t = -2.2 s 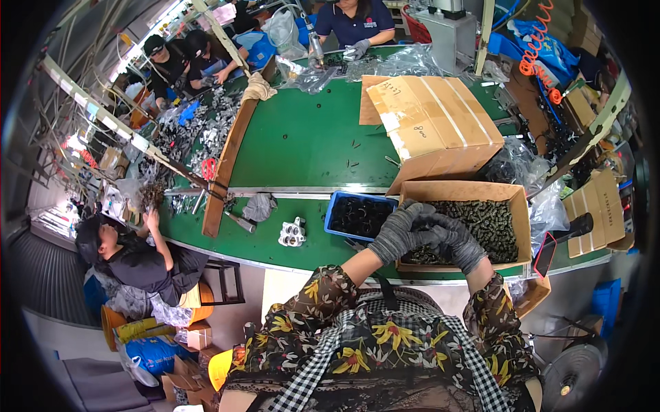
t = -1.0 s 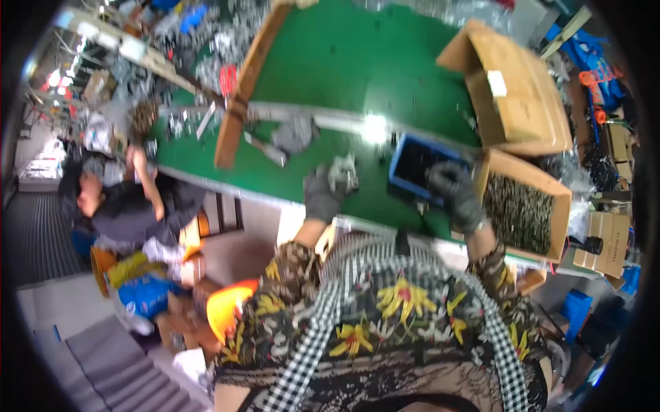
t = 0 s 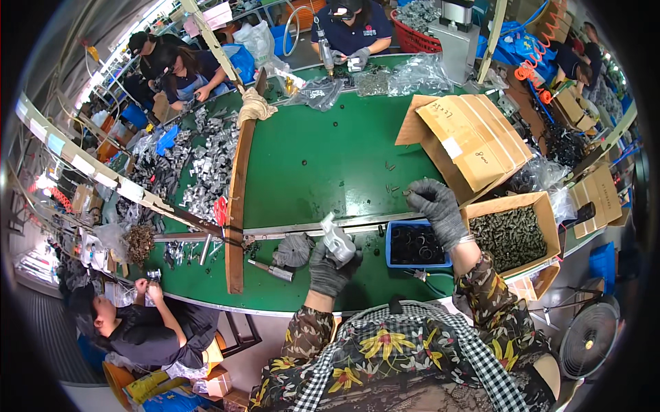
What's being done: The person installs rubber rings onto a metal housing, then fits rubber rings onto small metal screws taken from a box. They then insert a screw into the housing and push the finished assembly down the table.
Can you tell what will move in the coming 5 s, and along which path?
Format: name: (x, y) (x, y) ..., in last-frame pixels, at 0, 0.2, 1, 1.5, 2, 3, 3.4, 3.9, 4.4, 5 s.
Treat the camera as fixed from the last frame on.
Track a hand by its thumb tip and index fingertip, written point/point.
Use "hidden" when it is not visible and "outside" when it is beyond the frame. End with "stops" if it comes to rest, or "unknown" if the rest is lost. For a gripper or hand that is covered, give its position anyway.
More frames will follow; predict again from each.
silver metal housing: (337, 242) (342, 237) (343, 235) (329, 249) (334, 240) (331, 253) (318, 262) (313, 243) (318, 240) (318, 240)
small metal screw: (406, 193) (413, 184) (393, 162) (382, 106) (371, 188) (406, 155) (319, 65) (313, 68) hidden hidden
left hand: (325, 238)/(340, 232) (330, 229)/(352, 225) (339, 222)/(361, 219) (327, 238)/(344, 236) (329, 231)/(347, 223) (327, 245)/(341, 240) (319, 253)/(328, 248) (316, 235)/(328, 233) (298, 235)/(335, 227) (313, 233)/(333, 229)
right hand: (413, 199)/(414, 192) (416, 189)/(418, 181) (399, 168)/(403, 154) (385, 111)/(392, 101) (376, 190)/(379, 181) (407, 157)/(409, 149) (329, 61)/(331, 49) (316, 69)/(319, 55) stops

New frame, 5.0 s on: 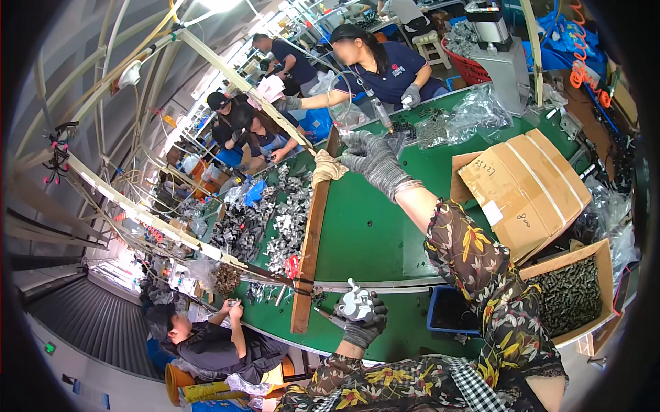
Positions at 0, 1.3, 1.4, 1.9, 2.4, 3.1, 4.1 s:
silver metal housing: (356, 303) (341, 287) (340, 288) (342, 293) (343, 294) (345, 295) (354, 290)
left hand: (353, 297)/(371, 295) (340, 281)/(357, 273) (340, 281)/(356, 275) (333, 277)/(348, 276) (341, 277)/(355, 272) (350, 279)/(357, 284) (348, 281)/(360, 275)
right hand: (341, 160)/(344, 144) (353, 299)/(353, 290) (354, 298)/(354, 290) (353, 299)/(357, 289) (357, 307)/(360, 295) (359, 300)/(362, 290) (361, 297)/(365, 306)

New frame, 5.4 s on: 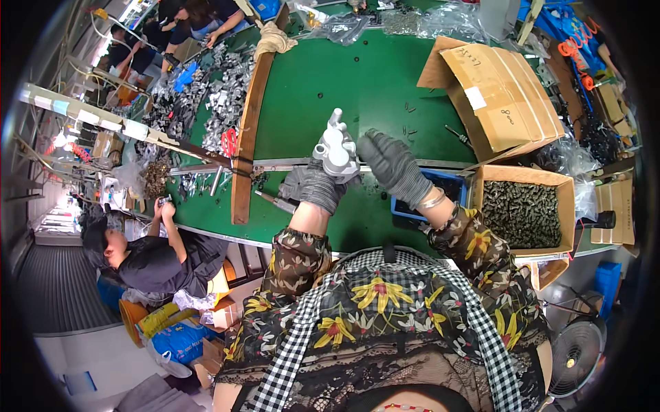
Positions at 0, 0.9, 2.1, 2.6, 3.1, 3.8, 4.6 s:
silver metal housing: (337, 149) (379, 155) (373, 206) (358, 216) (358, 223) (362, 216) (364, 208)
left hand: (326, 131)/(337, 118) (361, 139)/(353, 138) (364, 182)/(376, 188) (345, 196)/(358, 200) (342, 206)/(355, 208) (347, 199)/(361, 203) (345, 193)/(360, 195)
right hand: (355, 151)/(359, 153) (394, 149)/(387, 145) (380, 210)/(387, 199) (440, 173)/(446, 167) (468, 106)/(479, 105) (463, 137)/(470, 136) (482, 131)/(486, 130)

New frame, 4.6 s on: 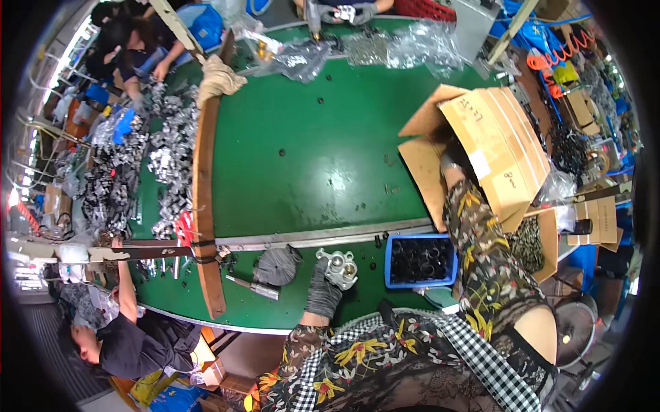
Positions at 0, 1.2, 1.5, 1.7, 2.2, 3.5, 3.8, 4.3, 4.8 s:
silver metal housing: (339, 268) (322, 257) (326, 257) (324, 268) (332, 266) (344, 236) (350, 210) (329, 92) (331, 60)
left hand: (318, 259)/(332, 254) (341, 267)/(318, 234) (338, 266)/(316, 238) (337, 261)/(315, 235) (328, 262)/(315, 241) (340, 228)/(340, 228) (339, 181)/(345, 190) (336, 80)/(333, 90) (315, 62)/(310, 63)
right hand: (440, 150)/(443, 147) (344, 270)/(347, 251) (342, 266)/(342, 230) (338, 289)/(329, 245) (343, 273)/(336, 245) (344, 233)/(347, 219) (347, 196)/(343, 198) (392, 216)/(391, 208) (384, 226)/(382, 221)

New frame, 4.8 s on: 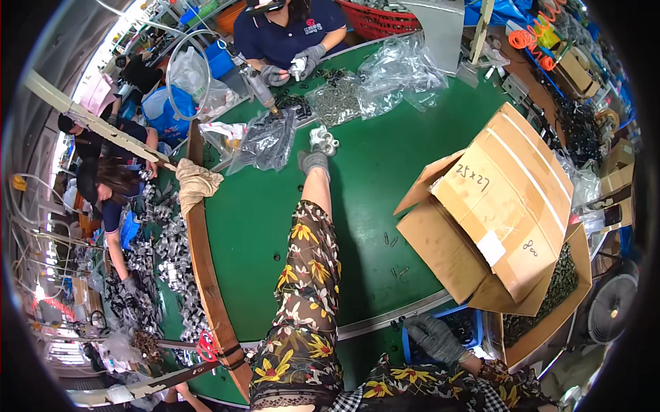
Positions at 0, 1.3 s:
left hand: (297, 145)/(293, 146) outside
right hand: (407, 336)/(405, 328) (401, 397)/(400, 390)

